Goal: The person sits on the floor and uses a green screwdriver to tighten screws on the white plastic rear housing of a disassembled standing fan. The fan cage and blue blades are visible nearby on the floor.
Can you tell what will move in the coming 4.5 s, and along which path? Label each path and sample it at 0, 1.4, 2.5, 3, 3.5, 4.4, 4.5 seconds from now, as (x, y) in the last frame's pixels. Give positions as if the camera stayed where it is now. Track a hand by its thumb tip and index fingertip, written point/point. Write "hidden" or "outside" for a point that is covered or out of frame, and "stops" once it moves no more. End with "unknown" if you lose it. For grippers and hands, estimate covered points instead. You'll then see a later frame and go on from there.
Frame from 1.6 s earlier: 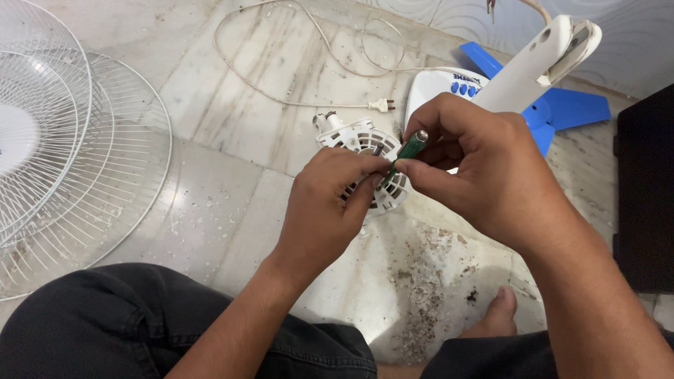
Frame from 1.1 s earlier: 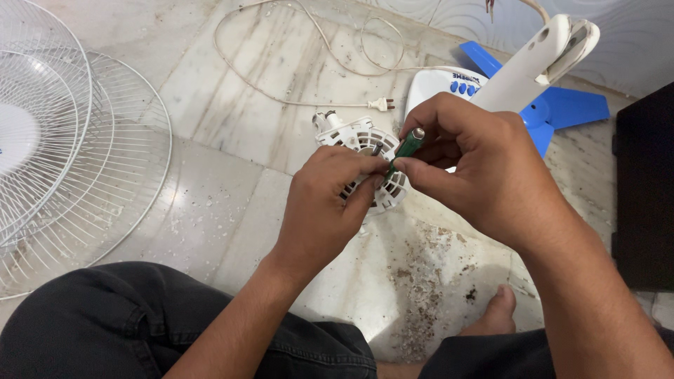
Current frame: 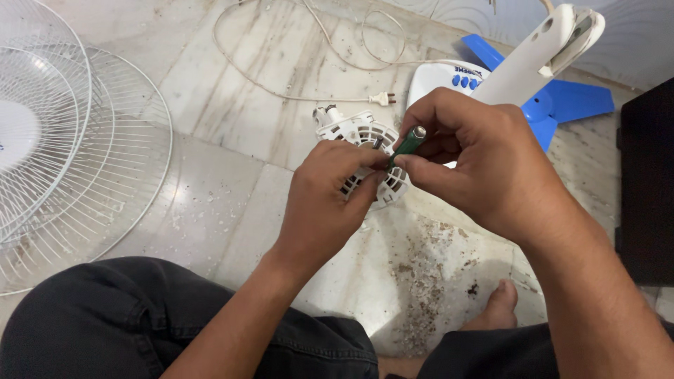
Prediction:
green screwdriver: (405, 147) (402, 158) (399, 166) (400, 161) (404, 168) (387, 172) (387, 172)
left hand: (378, 178)/(384, 159) (384, 179)/(389, 162) (389, 186)/(388, 168) (377, 184)/(384, 157) (380, 193)/(385, 169) (373, 186)/(373, 168) (374, 185)/(374, 168)
right hand: (402, 163)/(409, 138) (407, 168)/(401, 144) (404, 171)/(397, 144) (413, 172)/(409, 145) (415, 168)/(413, 144) (396, 179)/(393, 149) (397, 178)/(389, 149)

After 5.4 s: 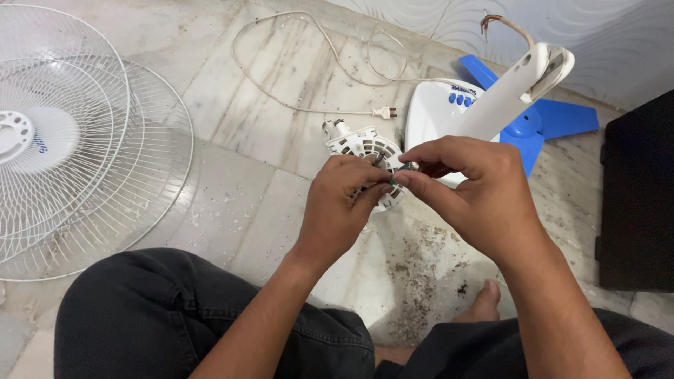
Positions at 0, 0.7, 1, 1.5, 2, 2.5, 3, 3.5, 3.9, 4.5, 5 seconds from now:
left hand: (387, 188)/(391, 177) (391, 189)/(389, 176) (387, 187)/(390, 171) (375, 171)/(383, 160) (390, 185)/(392, 175) (389, 186)/(393, 170) (385, 182)/(392, 173) (386, 186)/(394, 168) (387, 185)/(388, 169) (388, 186)/(390, 174) (391, 191)/(392, 173)
right hand: (401, 180)/(408, 159) (398, 178)/(412, 162) (411, 172)/(404, 155) (422, 168)/(416, 151) (412, 172)/(414, 156) (413, 175)/(413, 153) (415, 174)/(416, 147) (419, 176)/(416, 154) (416, 177)/(412, 148) (415, 174)/(409, 159) (423, 166)/(428, 153)

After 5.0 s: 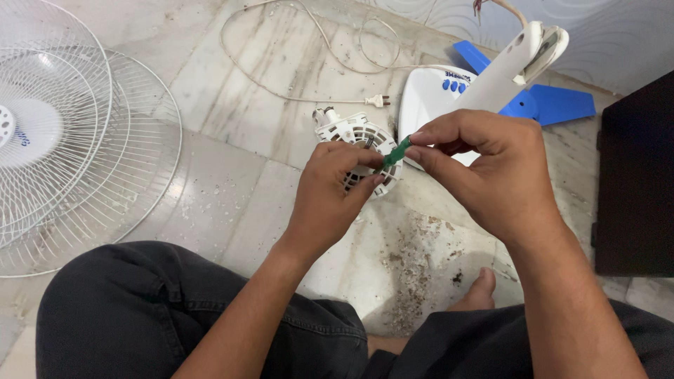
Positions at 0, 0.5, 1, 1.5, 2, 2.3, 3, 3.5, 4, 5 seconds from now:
green screwdriver: (396, 154) (395, 155) (395, 160) (391, 156) (392, 156) (392, 155) (389, 155) (391, 157) (388, 156) (385, 162)
left hand: (381, 180)/(382, 162) (379, 175)/(379, 162) (372, 167)/(379, 158) (380, 174)/(378, 163) (371, 163)/(378, 153) (386, 174)/(378, 165) (380, 171)/(375, 164) (386, 172)/(382, 166) (381, 173)/(381, 164) (387, 175)/(382, 168)
right hand: (413, 154)/(418, 140) (412, 156)/(413, 128) (409, 158)/(417, 144) (409, 156)/(406, 136) (412, 155)/(401, 135) (402, 155)/(406, 135) (406, 155)/(392, 133) (404, 160)/(406, 140) (405, 158)/(396, 135) (396, 164)/(386, 143)

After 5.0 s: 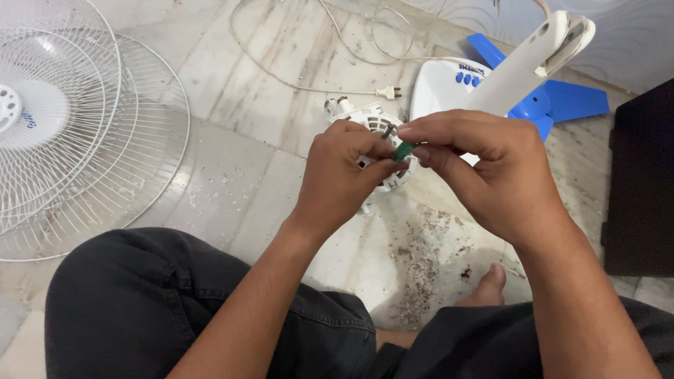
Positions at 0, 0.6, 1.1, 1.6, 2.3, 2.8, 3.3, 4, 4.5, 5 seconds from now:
green screwdriver: (402, 152) (407, 143) (406, 142) (409, 150) (403, 150) (403, 149) (402, 149) (409, 146) (400, 146) (393, 141)
left hand: (403, 166)/(398, 158) (400, 164)/(398, 146) (397, 163)/(391, 154) (396, 165)/(393, 153) (386, 155)/(389, 146) (395, 164)/(392, 152) (395, 166)/(390, 156) (391, 164)/(395, 150) (396, 164)/(394, 154) (389, 162)/(391, 148)
right hand: (415, 153)/(405, 131) (422, 144)/(423, 122) (419, 144)/(422, 123) (420, 153)/(429, 131) (416, 139)/(423, 123) (398, 147)/(415, 129) (407, 155)/(397, 129) (410, 151)/(416, 134) (393, 151)/(407, 134) (407, 155)/(404, 119)

